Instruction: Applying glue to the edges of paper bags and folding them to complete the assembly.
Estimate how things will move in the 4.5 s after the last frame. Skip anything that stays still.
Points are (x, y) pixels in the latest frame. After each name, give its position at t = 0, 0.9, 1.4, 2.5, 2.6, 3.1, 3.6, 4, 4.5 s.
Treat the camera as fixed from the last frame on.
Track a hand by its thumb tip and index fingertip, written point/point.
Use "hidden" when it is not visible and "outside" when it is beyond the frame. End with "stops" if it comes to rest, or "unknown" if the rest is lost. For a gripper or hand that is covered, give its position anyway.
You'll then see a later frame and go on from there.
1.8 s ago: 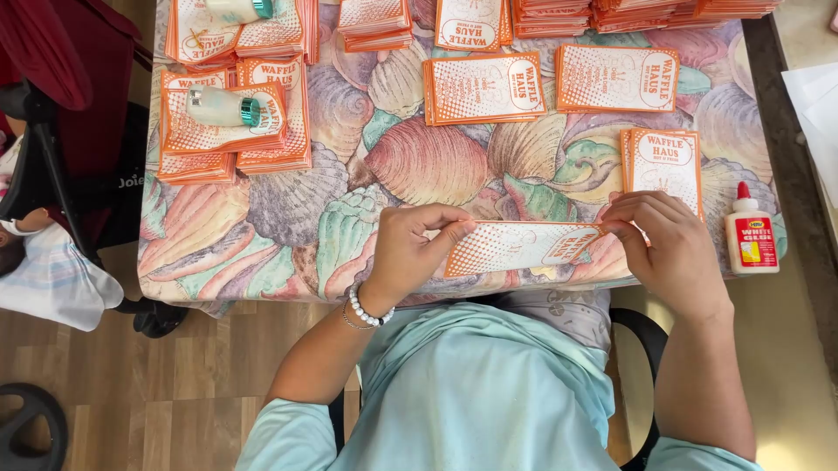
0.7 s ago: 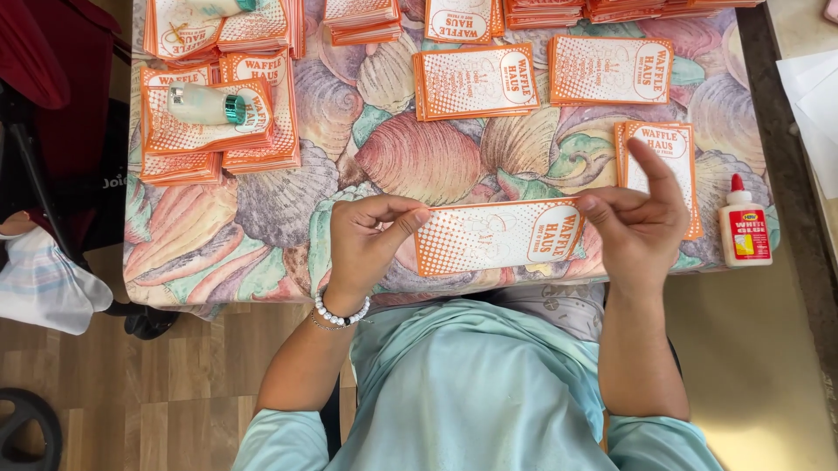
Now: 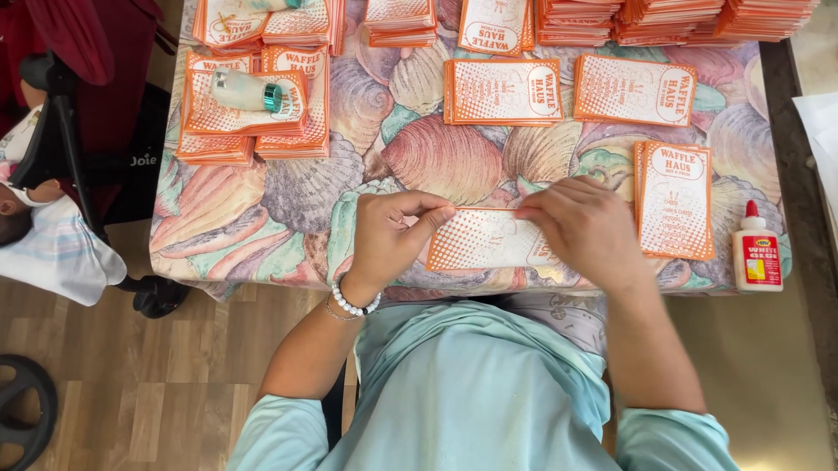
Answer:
orange-and-white Waffle Haus paper bag: (504, 238) (496, 231) (516, 226) (629, 189) (646, 196) (660, 189) (659, 190) (736, 183) hidden
small stack of Waffle Haus paper bags: (674, 200) (674, 200) (674, 200) (674, 200) (674, 200) (674, 200) (645, 224) (696, 182) (672, 193)
left hand: (453, 208)/(451, 209) (433, 198)/(434, 197) (414, 192)/(417, 195) (599, 200)/(593, 173) (612, 193)/(609, 169) (640, 201)/(625, 171) (637, 204)/(629, 183) (679, 184)/(693, 108) (644, 196)/(658, 150)
right hand: (523, 207)/(523, 212) (548, 205)/(579, 157) (569, 200)/(588, 176) (677, 235)/(726, 194) (667, 224)/(733, 192) (702, 186)/(758, 176) (660, 205)/(677, 194) (711, 205)/(747, 184) (650, 226)/(678, 198)

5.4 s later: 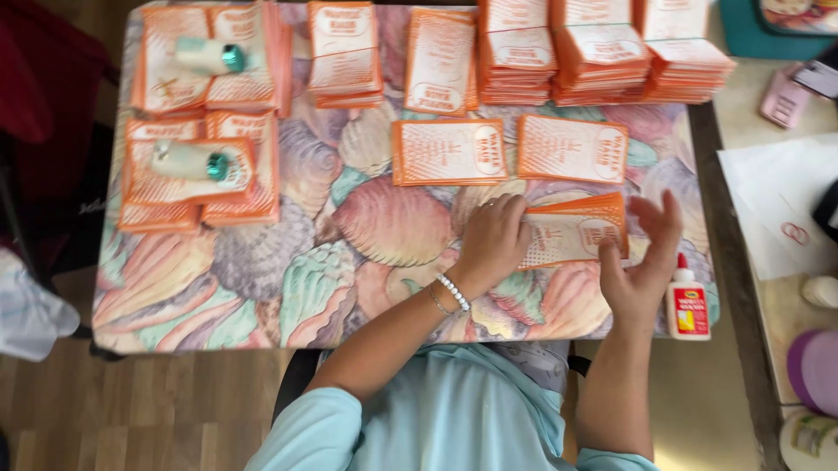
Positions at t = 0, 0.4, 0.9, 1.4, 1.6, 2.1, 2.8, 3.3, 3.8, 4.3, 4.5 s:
small stack of Waffle Haus paper bags: (571, 230) (566, 183) (580, 147) (565, 147) (567, 148) (576, 143) stops
left hand: (525, 224)/(523, 218) (490, 208)/(467, 154) (386, 231)/(356, 184) (542, 188)/(558, 113) (545, 190)/(571, 107) (547, 187)/(567, 114) (388, 230)/(375, 195) (335, 231)/(315, 201) (335, 229)/(314, 199) (336, 228)/(315, 199) (345, 225)/(327, 196)
right hand: (607, 241)/(675, 192) (603, 183)/(618, 148) (621, 138)/(654, 107) (582, 191)/(572, 104) (585, 191)/(568, 104) (743, 96)/(733, 93) outside outside outside (836, 104)/(837, 67) outside

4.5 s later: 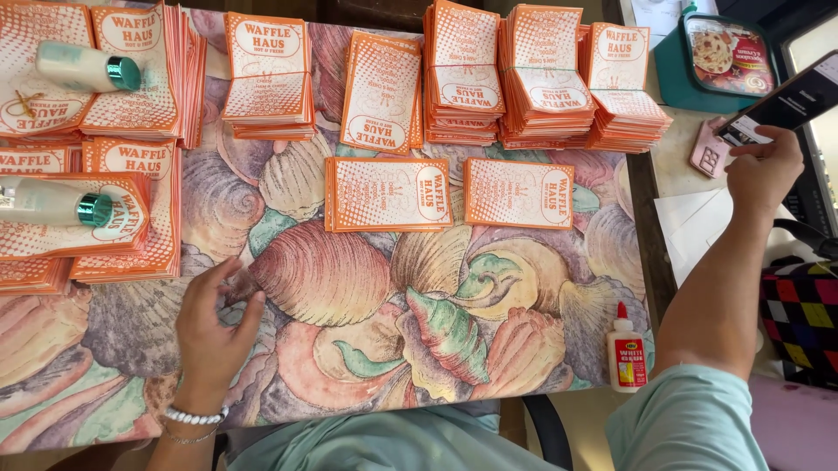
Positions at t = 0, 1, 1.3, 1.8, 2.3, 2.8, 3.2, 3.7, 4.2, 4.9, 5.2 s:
stack of Waffle Haus paper bags: (388, 194) (394, 190) (385, 200) (390, 189) (398, 191) (418, 232) (397, 280) (387, 275) (390, 282) (386, 212) (386, 209)
orange-and-white Waffle Haus paper bag: hidden hidden hidden hidden hidden hidden (427, 293) (453, 301) (471, 294) (571, 346) (574, 357)
left hand: (262, 293)/(240, 259) (351, 240)/(372, 158) (338, 254)/(363, 171) (358, 249)/(362, 150) (366, 246)/(364, 163) (404, 311)/(370, 268) (349, 331)/(349, 324) (362, 341)/(349, 318) (373, 334)/(364, 317) (347, 251)/(348, 226) (356, 201)/(372, 174)
right hand: (756, 168)/(754, 133) (450, 341)/(454, 307) (449, 343)/(455, 304) (443, 347)/(460, 299) (418, 309)/(444, 279) (405, 297)/(472, 258) (411, 308)/(417, 289) (432, 304)/(452, 283) (450, 301)/(470, 285) (539, 338)/(555, 316) (544, 359)/(556, 327)

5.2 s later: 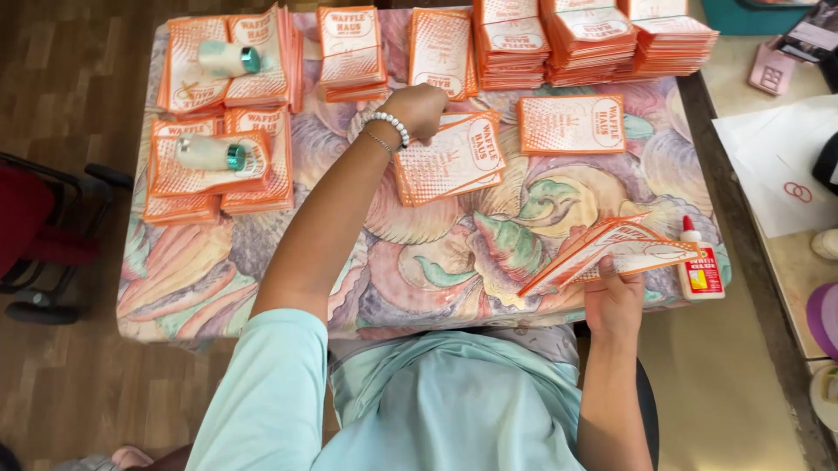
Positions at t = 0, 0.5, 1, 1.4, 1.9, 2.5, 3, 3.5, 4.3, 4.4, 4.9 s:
stack of Waffle Haus paper bags: (448, 154) (459, 142) (452, 152) (453, 149) (455, 136) (449, 128) stops
orange-and-white Waffle Haus paper bag: (635, 254) (632, 260) (635, 266) (637, 262) (633, 259) (600, 225) (628, 220) (628, 228) (576, 217) (569, 220) (576, 229)
orange-and-white Waffle Haus paper bag: hidden hidden hidden hidden hidden (542, 214) (572, 206) (570, 213) (511, 217) (504, 226) (473, 236)
orange-and-white Waffle Haus paper bag: (450, 160) (460, 185) (451, 157) (453, 152) (455, 136) (470, 169) (471, 172) (467, 152) (451, 128) stops
left hand: (422, 144)/(434, 121) (435, 155)/(472, 116) (436, 195)/(472, 132) (430, 193)/(475, 128) (429, 173)/(475, 113) (503, 229)/(508, 174) (461, 228)/(471, 202) (461, 196)/(460, 159) (504, 232)/(496, 199) (497, 233)/(493, 220) (465, 232)/(459, 223)
right hand: (605, 257)/(615, 231) (600, 265)/(613, 243) (598, 273)/(609, 251) (600, 271)/(611, 248) (601, 268)/(614, 244) (574, 230)/(589, 211) (603, 227)/(624, 207) (603, 234)/(623, 214) (550, 228)/(567, 207) (539, 234)/(559, 212) (588, 234)/(590, 231)

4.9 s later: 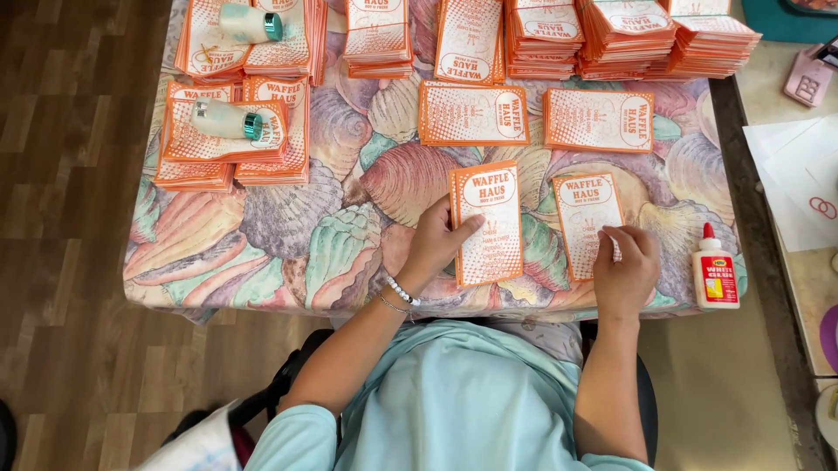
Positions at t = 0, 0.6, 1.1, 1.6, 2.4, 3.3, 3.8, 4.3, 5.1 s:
orange-and-white Waffle Haus paper bag: (488, 224) (514, 227) (526, 232) (523, 231) (505, 213) stops
orange-and-white Waffle Haus paper bag: hidden hidden (395, 234) (368, 233) (385, 239) (381, 235) stops
orange-and-white Waffle Haus paper bag: hidden hidden (373, 235) (314, 230) (340, 232) (294, 237) (314, 240) (300, 241) (315, 233)
left hand: (481, 218)/(475, 209) (440, 230)/(434, 221) (397, 239)/(385, 224) (344, 233)/(289, 182) (369, 239)/(319, 191) (393, 264)/(393, 225) (368, 259)/(364, 221) (343, 318)/(333, 241) (431, 302)/(427, 261)
right hand: (603, 231)/(606, 228) (531, 230)/(550, 200) (456, 230)/(477, 196) (486, 230)/(492, 204) (421, 240)/(436, 205) (427, 222)/(431, 186) (408, 248)/(419, 204) (529, 274)/(563, 228) (602, 269)/(642, 263)

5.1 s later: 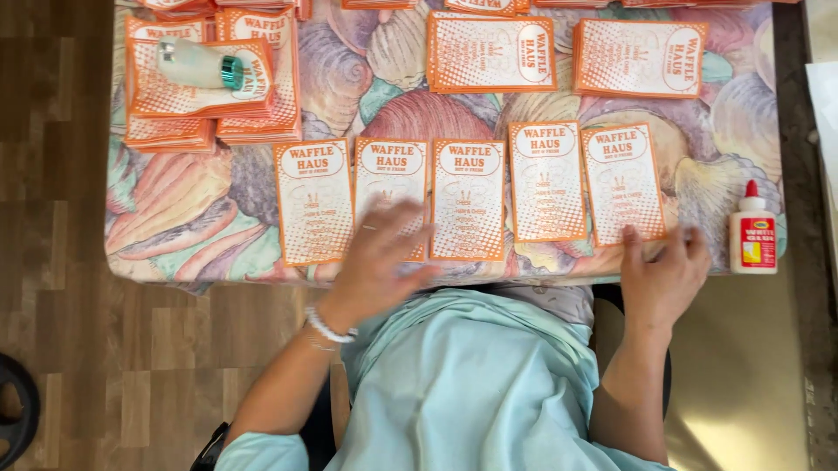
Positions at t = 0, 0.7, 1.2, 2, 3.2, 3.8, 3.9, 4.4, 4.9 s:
white glue bottle with red cap: (753, 235) (753, 235) (753, 235) (752, 226) (630, 228) (609, 231) (608, 231) (611, 230) (643, 228)
orange-and-white Waffle Haus paper bag: (623, 183) (608, 170) (605, 181) (613, 176) stops
left hand: (443, 275)/(439, 231) (593, 213)/(563, 173) (540, 220)/(561, 182) (544, 252)/(555, 225) (534, 260)/(551, 238) stops
right hand: (627, 231)/(672, 225) (593, 243)/(589, 236) (608, 224)/(623, 201) (730, 252)/(746, 214) (634, 235)/(643, 210) (591, 236)/(619, 218) (592, 237)/(618, 221) (595, 230)/(624, 217) (633, 229)/(661, 219)

